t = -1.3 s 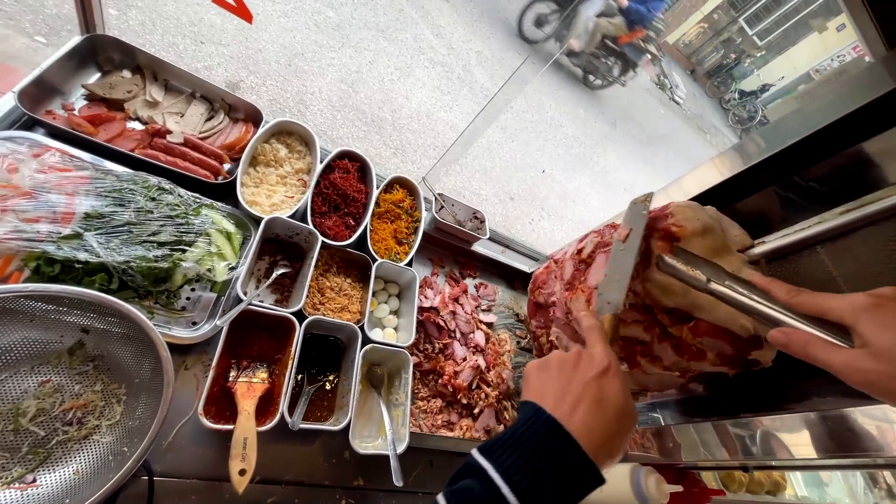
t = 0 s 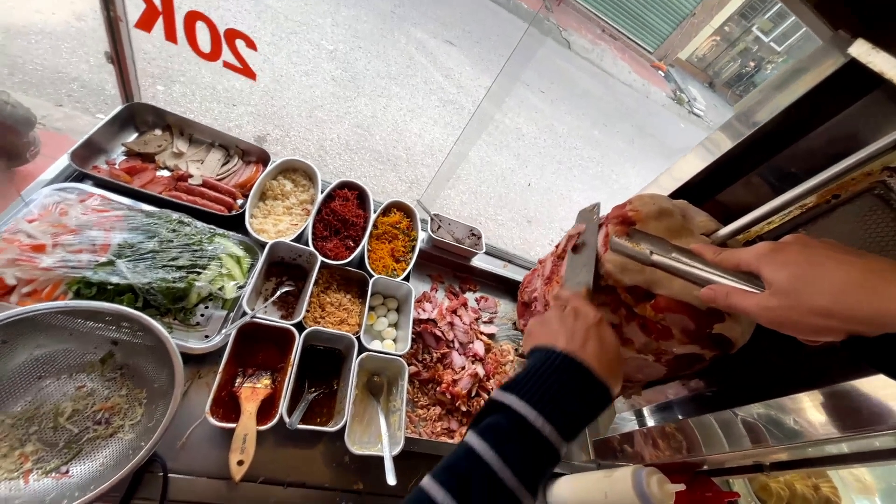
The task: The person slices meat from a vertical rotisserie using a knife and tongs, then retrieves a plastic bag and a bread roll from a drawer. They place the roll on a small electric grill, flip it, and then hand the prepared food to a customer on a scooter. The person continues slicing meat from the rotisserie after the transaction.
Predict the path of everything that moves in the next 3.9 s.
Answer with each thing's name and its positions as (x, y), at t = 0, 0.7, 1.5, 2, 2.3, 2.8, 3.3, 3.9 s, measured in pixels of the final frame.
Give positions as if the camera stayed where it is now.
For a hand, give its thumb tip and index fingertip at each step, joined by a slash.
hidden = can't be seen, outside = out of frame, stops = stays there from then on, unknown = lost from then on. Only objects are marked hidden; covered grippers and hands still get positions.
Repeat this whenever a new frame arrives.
long carving knife: (580, 266) (572, 269) (559, 320) (554, 311) (557, 282) (543, 314) (545, 280) (534, 327)
metal tongs: (686, 263) (687, 260) (715, 288) stops
left hand: (592, 333)/(558, 302) (586, 340)/(559, 313) (564, 399)/(547, 374) (553, 379)/(543, 356) (566, 359)/(543, 331) (543, 382)/(525, 345) (561, 346)/(531, 317) (540, 401)/(517, 358)
right hand: (706, 300)/(694, 246) (704, 300)/(695, 243) (738, 323)/(722, 265) (736, 316)/(720, 261) (736, 315)/(722, 255) (741, 321)/(723, 262) stops

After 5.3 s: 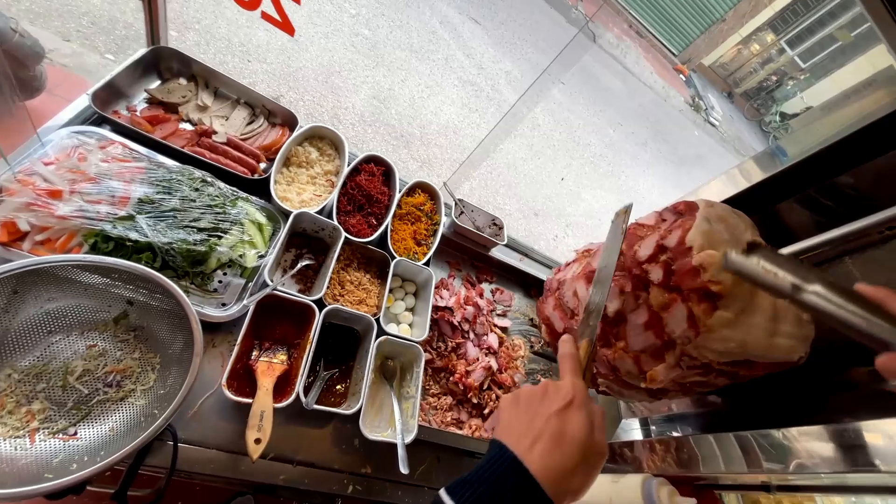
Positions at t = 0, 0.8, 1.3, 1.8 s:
long carving knife: (599, 291) (624, 304) (618, 280) (604, 302)
left hand: (586, 393)/(569, 336) (617, 406)/(591, 342) (613, 366)/(589, 319) (597, 384)/(574, 337)

